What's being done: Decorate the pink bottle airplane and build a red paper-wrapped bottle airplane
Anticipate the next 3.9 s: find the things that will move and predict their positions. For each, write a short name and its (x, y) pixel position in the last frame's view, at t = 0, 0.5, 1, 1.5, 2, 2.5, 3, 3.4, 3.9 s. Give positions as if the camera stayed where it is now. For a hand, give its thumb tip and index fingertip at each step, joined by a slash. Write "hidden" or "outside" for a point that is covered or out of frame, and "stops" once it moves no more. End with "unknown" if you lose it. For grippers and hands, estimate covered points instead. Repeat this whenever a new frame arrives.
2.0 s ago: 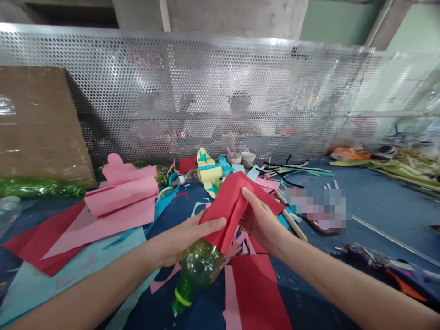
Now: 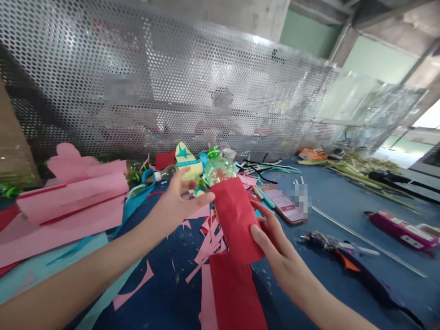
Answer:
green bottle wrapped in red paper: (232, 209) (216, 226) (223, 256) (220, 243) (207, 217) (210, 221) (214, 230) (216, 233) (213, 227)
left hand: (214, 193)/(193, 169) (231, 205)/(231, 202) (245, 242)/(240, 222) (235, 210)/(234, 211) (217, 191)/(215, 195) (223, 198)/(220, 195) (227, 201)/(226, 203) (220, 198)/(227, 203) (213, 194)/(223, 206)
right hand: (254, 220)/(248, 204) (236, 239)/(231, 216) (226, 171)/(221, 166) (231, 167)/(219, 164) (216, 227)/(211, 203) (220, 223)/(216, 195) (218, 232)/(226, 197) (219, 240)/(226, 199) (231, 268)/(232, 212)

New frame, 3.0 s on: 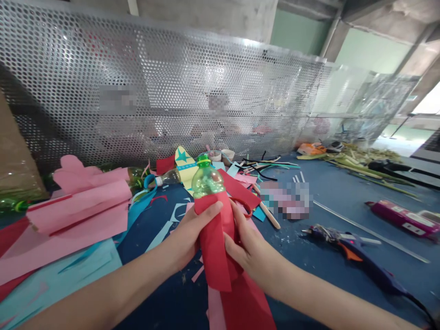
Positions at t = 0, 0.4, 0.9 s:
left hand: (224, 201)/(225, 202) (219, 199)/(226, 202) (212, 195)/(223, 206)
right hand: (218, 231)/(225, 197) (220, 239)/(226, 199) (232, 264)/(231, 211)

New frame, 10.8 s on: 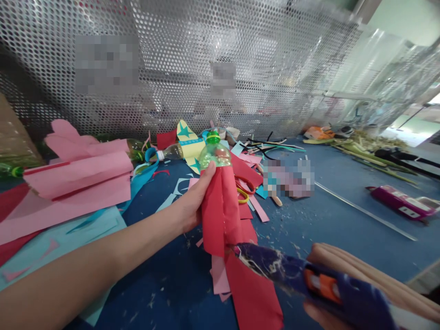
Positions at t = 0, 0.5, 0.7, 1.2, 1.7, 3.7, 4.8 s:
green bottle wrapped in red paper: (220, 202) (220, 200) (220, 200) (223, 213) (217, 208) (214, 204) (234, 185)
left hand: (212, 160)/(229, 180) (214, 158)/(231, 179) (212, 159)/(232, 180) (217, 164)/(237, 189) (227, 165)/(233, 183) (229, 167)/(234, 180) (233, 172)/(234, 167)

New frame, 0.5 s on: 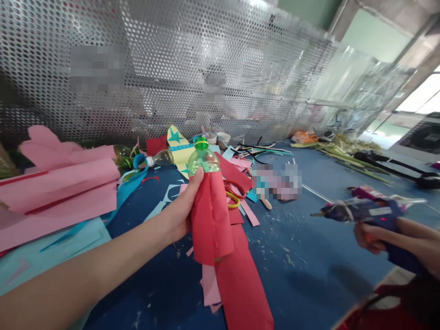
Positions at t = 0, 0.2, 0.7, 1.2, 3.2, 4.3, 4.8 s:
green bottle wrapped in red paper: (210, 207) (210, 208) (213, 221) (205, 217) (203, 213) (223, 192) (233, 192)
left hand: (203, 166)/(220, 186) (201, 167)/(221, 187) (206, 171)/(227, 195) (214, 173)/(222, 190) (217, 174)/(223, 187) (222, 180)/(223, 174) (224, 185)/(221, 175)

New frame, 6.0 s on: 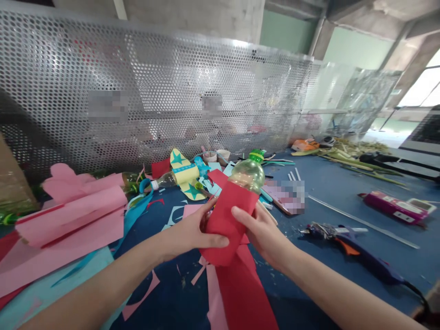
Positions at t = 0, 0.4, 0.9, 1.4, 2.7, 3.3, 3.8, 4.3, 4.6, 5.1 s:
green bottle wrapped in red paper: (232, 213) (226, 213) (240, 205) (231, 207) (234, 204) (232, 204) (232, 204) (231, 208) (234, 204) (217, 226)
left hand: (233, 240)/(226, 197) (232, 244)/(231, 202) (227, 229)/(217, 185) (208, 202)/(202, 197) (190, 194)/(192, 198) (190, 190)/(190, 196) (188, 186)/(190, 191) (166, 173)/(166, 178) (175, 181)/(172, 190) (206, 195)/(212, 196)
right hand: (229, 208)/(229, 197) (222, 221)/(220, 200) (219, 217)/(227, 193) (226, 219)/(230, 192) (236, 215)/(237, 190) (234, 216)/(235, 191) (236, 216)/(236, 191) (231, 219)/(232, 195) (226, 215)/(237, 186) (215, 198)/(207, 215)

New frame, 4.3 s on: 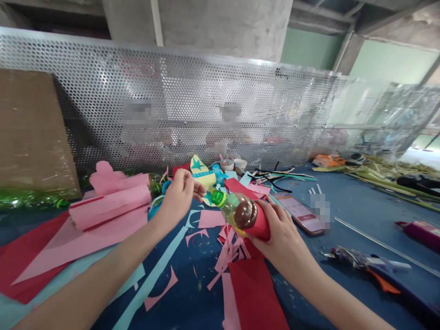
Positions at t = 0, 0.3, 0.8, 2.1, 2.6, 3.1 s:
green bottle wrapped in red paper: (250, 216) (254, 212) (230, 235) (199, 210) (189, 204) (188, 208)
left hand: (193, 176)/(192, 180) (198, 184)/(195, 192) (230, 200)/(233, 202) (192, 205)/(194, 200) (187, 212)/(185, 197) (183, 219)/(188, 197)
right hand: (249, 228)/(252, 204) (246, 223)/(258, 195) (237, 205)/(227, 219) (228, 186)/(224, 192) (246, 192)/(247, 192) unknown

